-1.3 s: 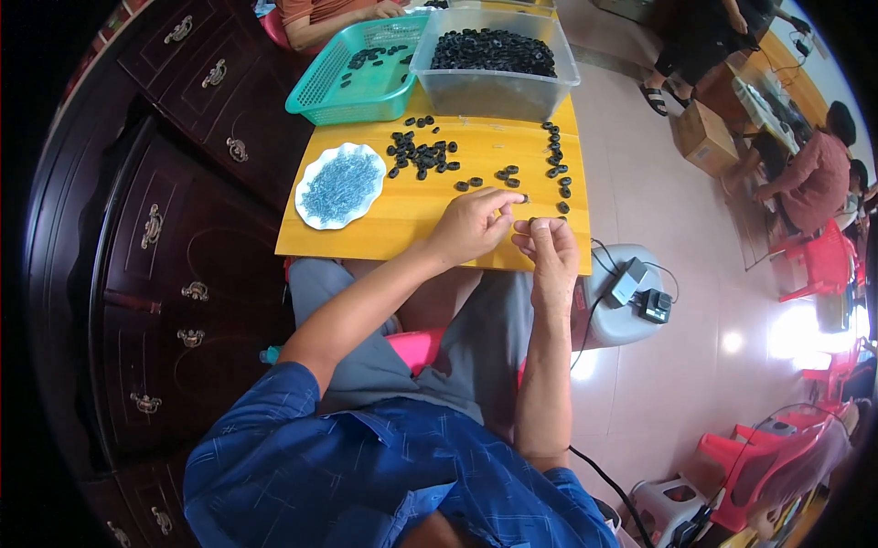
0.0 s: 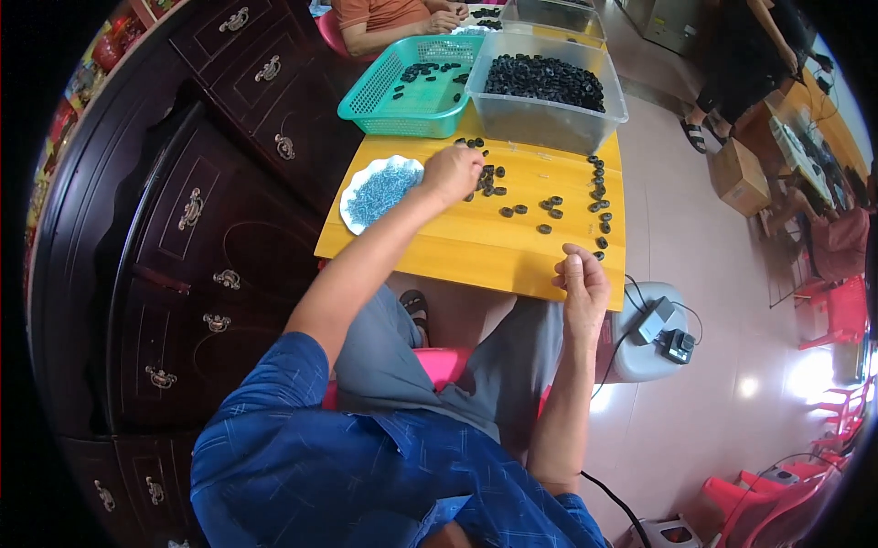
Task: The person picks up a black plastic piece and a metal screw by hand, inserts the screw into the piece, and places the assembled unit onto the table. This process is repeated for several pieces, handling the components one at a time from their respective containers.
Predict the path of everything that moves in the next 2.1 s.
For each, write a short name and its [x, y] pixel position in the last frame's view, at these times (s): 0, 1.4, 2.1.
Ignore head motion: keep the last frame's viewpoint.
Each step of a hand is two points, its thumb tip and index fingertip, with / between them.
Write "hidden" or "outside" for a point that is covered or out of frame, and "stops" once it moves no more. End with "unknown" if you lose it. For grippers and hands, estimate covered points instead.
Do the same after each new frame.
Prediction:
small black oval plastic piece: hidden [534, 261] [512, 274]
left hand: [477, 164]/[477, 166] [497, 242]/[504, 235] [502, 267]/[509, 264]
right hand: [575, 255]/[566, 248] [532, 266]/[532, 263] [513, 282]/[510, 278]

